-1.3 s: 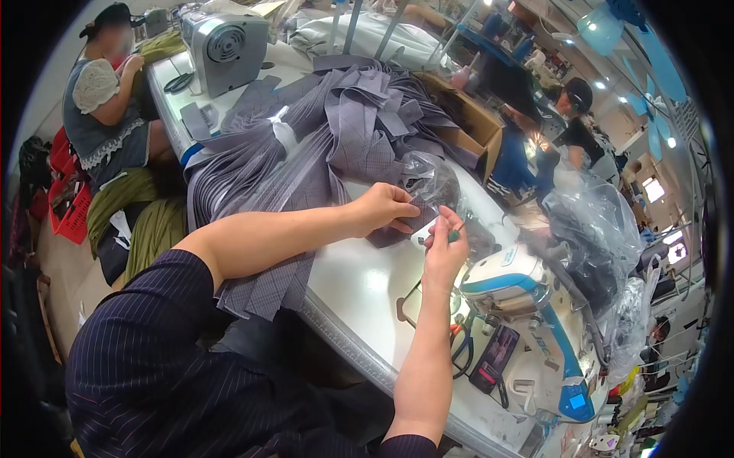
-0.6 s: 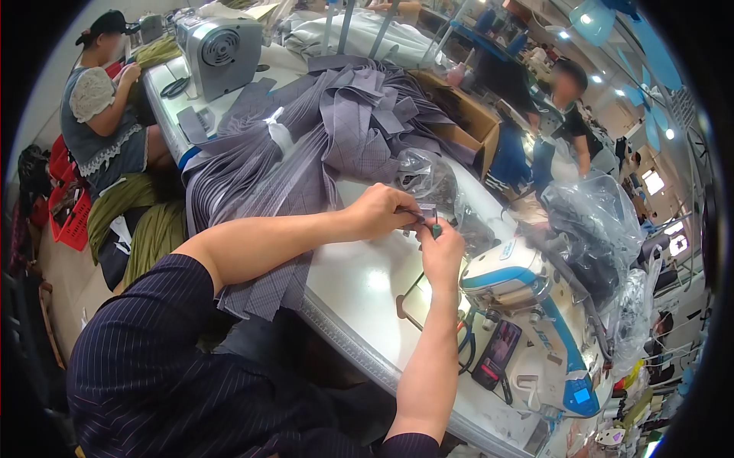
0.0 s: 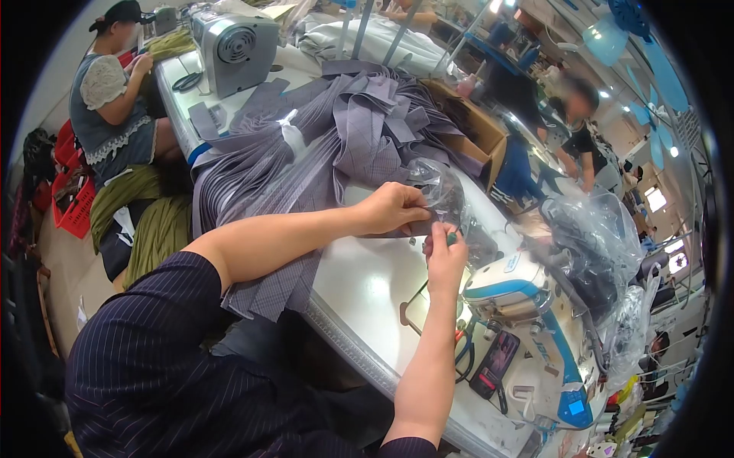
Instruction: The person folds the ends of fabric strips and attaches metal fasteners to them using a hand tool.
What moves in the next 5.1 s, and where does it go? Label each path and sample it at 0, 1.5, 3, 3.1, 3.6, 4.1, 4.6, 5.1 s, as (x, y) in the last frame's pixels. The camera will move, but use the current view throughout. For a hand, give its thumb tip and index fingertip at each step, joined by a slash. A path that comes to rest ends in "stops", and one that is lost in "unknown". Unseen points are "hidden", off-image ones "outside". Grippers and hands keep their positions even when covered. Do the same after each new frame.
green-handled awl: (451, 239) (447, 245) (457, 240) (449, 241) (424, 243) (394, 241) (404, 246) (425, 244)
gray checked fabric strip: (401, 229) (389, 233) (421, 205) (418, 196) (418, 198) (410, 180) (402, 177) (403, 181)
left hand: (426, 215)/(422, 215) (426, 204)/(417, 215) (413, 214)/(414, 206) (411, 205)/(410, 197) (411, 213)/(408, 207) (406, 182)/(401, 176) (402, 186)/(398, 180) (400, 201)/(398, 195)
right hand: (435, 222)/(429, 232) (436, 225)/(432, 232) (444, 230)/(451, 220) (437, 236)/(439, 230) (416, 243)/(420, 239) (399, 240)/(393, 218) (412, 245)/(402, 227) (419, 242)/(418, 235)

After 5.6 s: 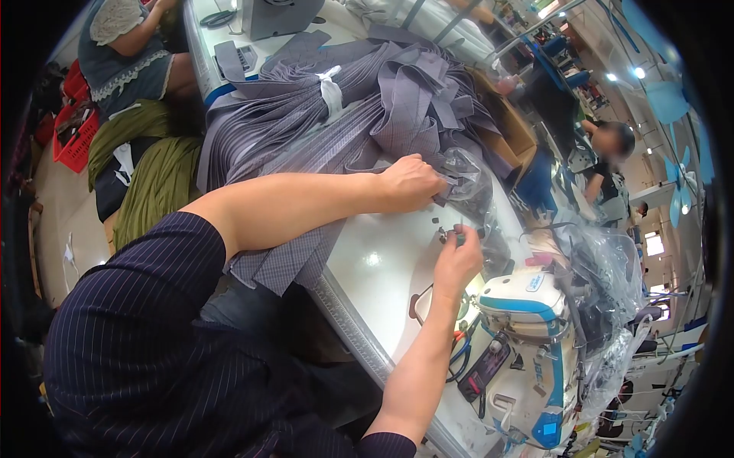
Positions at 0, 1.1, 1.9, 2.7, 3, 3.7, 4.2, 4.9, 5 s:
green-handled awl: (460, 238) (446, 240) (448, 241) (444, 240) (440, 241) stops
gray checked fabric strip: (443, 183) (404, 187) (406, 187) (405, 188) (403, 187) (403, 186) (403, 187) (412, 193) (402, 201)
left hand: (426, 202)/(425, 193) (407, 233)/(416, 225) (409, 234)/(418, 229) (417, 231)/(413, 227) (418, 232)/(411, 226) (417, 232)/(411, 225) (417, 230)/(415, 221) (388, 252)/(413, 226) (383, 268)/(406, 233)
right hand: (452, 233)/(458, 230) (430, 234)/(432, 232) (427, 234)/(429, 229) (428, 231)/(427, 237) stops

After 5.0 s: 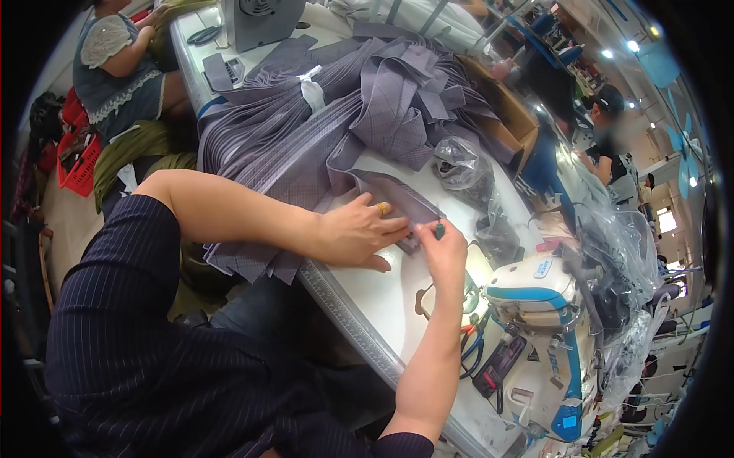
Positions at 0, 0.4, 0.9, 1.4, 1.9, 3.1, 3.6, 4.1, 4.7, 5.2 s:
green-handled awl: (439, 231) (441, 233) (426, 238) (417, 236) (421, 233) (412, 232) (413, 240) (407, 232) (417, 242) (421, 245)
left hand: (383, 265)/(404, 227) (385, 265)/(405, 229) (386, 263)/(403, 229) (386, 264)/(401, 232) (380, 263)/(396, 237) (384, 258)/(397, 236) (381, 258)/(394, 236) (382, 256)/(391, 236) (381, 255)/(388, 235) (381, 232)/(385, 227)
right hand: (423, 221)/(427, 231) (452, 206)/(443, 214) (463, 204)/(451, 222) (467, 204)/(450, 233) (442, 199)/(434, 225) (452, 196)/(442, 223) (458, 218)/(445, 243) (451, 207)/(438, 233) (464, 209)/(451, 236) (462, 209)/(450, 235)

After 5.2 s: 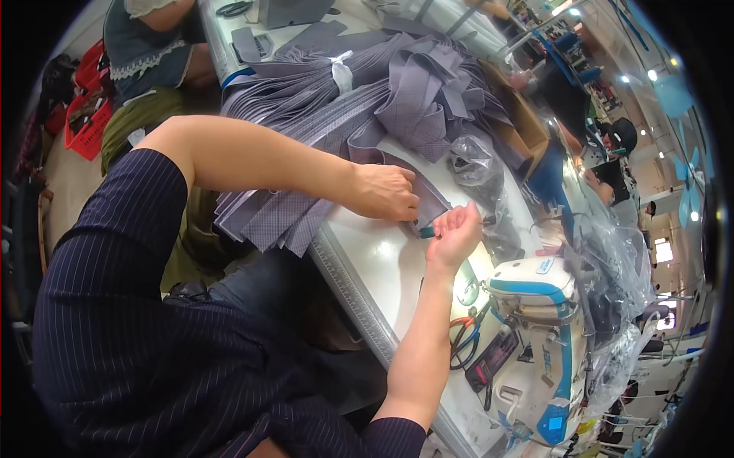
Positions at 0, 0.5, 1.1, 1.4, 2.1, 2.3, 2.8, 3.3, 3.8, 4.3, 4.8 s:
green-handled awl: (432, 231) (438, 230) (429, 218) (428, 220) (419, 221) (415, 223) (435, 227) hidden hidden hidden hidden
gray checked fabric strip: (415, 184) (420, 185) (410, 175) (412, 176) (403, 175) (403, 175) (408, 175) (432, 181) (429, 88) (416, 80) (421, 91)
left hand: (395, 215)/(400, 211) (400, 216)/(407, 212) (400, 219)/(400, 212) (399, 219)/(401, 213) (393, 223)/(395, 215) (391, 221)/(394, 215) (393, 223)/(396, 214) (422, 195)/(422, 189) (471, 50)/(466, 43) (429, 45)/(432, 30) (346, 151)/(362, 129)
right hand: (475, 202)/(461, 225) (483, 203)/(468, 227) (473, 190)/(458, 211) (469, 193)/(452, 212) (462, 195)/(447, 217) (453, 196)/(441, 219) (479, 203)/(463, 226) (492, 215)/(473, 234) (441, 201)/(440, 222) (397, 207)/(406, 221) (396, 209)/(404, 218)

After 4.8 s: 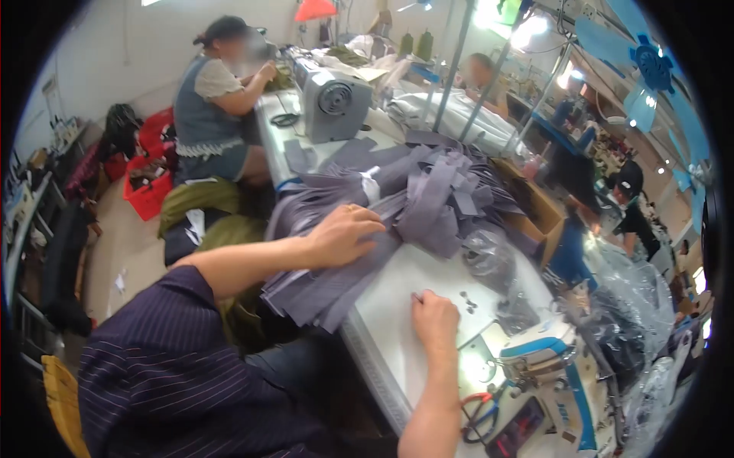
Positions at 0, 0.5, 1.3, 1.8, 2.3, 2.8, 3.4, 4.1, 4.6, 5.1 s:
green-handled awl: hidden hidden hidden hidden hidden (464, 327) (473, 307) (471, 307) (483, 308) (484, 305)
gray checked fabric strip: hidden (354, 262) (401, 314) (425, 323) (423, 317) (454, 293) (468, 263) (466, 271) (413, 250) (413, 249)
left hand: (371, 246)/(383, 229) (360, 272)/(351, 247) (424, 248)/(423, 255) (413, 253)/(404, 238) (433, 295)/(426, 284) (442, 306)/(461, 288) (464, 266)/(478, 243) (467, 263)/(466, 260) (466, 279)/(466, 273) (461, 290)/(461, 287)
right hand: (414, 296)/(422, 304) (415, 298)/(423, 307) (421, 283)/(420, 292) (432, 294)/(433, 296) (427, 310)/(429, 305) (471, 287)/(475, 283) (476, 304)/(482, 302) (474, 302)/(478, 304) (483, 296)/(487, 298) (483, 293)/(486, 295)

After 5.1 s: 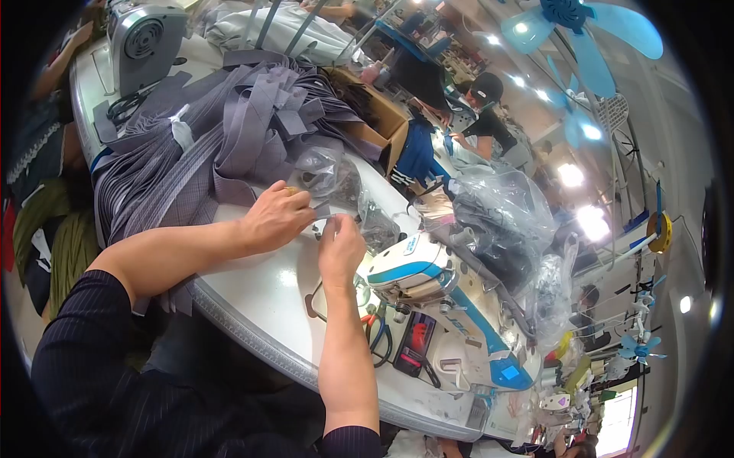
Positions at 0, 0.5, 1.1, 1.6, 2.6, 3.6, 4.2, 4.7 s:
green-handled awl: (336, 232) hidden hidden hidden hidden hidden hidden (310, 240)
gray checked fabric strip: (241, 192) (237, 193) (237, 192) (236, 193) (236, 193) (291, 212) (282, 207) (296, 206)
left hand: (306, 223)/(305, 220) (297, 220)/(298, 218) (294, 222)/(297, 217) (296, 222)/(299, 217) (294, 220)/(300, 215) (299, 197)/(293, 192) (296, 191)/(299, 188) (302, 194)/(301, 201)
right hand: (331, 219)/(335, 220) (335, 216)/(339, 218) (328, 221)/(330, 217) (328, 225)/(330, 218) (316, 226)/(320, 219) (309, 236)/(308, 233) (310, 238)/(313, 237) (297, 239)/(298, 237)

